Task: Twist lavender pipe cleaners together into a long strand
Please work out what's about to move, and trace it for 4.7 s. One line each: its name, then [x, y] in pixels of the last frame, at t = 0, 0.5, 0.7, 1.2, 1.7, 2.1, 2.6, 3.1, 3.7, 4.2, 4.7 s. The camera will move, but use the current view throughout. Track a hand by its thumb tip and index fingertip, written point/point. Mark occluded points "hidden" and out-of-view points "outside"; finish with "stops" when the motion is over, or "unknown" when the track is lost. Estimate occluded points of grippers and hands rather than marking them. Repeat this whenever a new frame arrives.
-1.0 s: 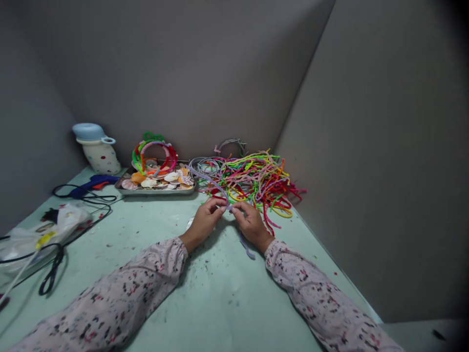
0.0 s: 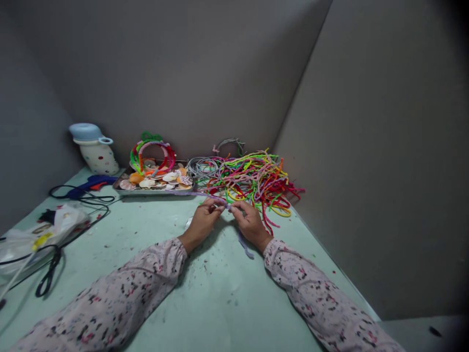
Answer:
left hand: [225, 208]/[227, 206] [225, 207]/[227, 207] [225, 206]/[227, 207] [225, 208]/[226, 207] [226, 208]/[227, 206] [226, 208]/[228, 208] [226, 208]/[228, 207] [227, 210]/[222, 207] [223, 203]/[219, 214] stops

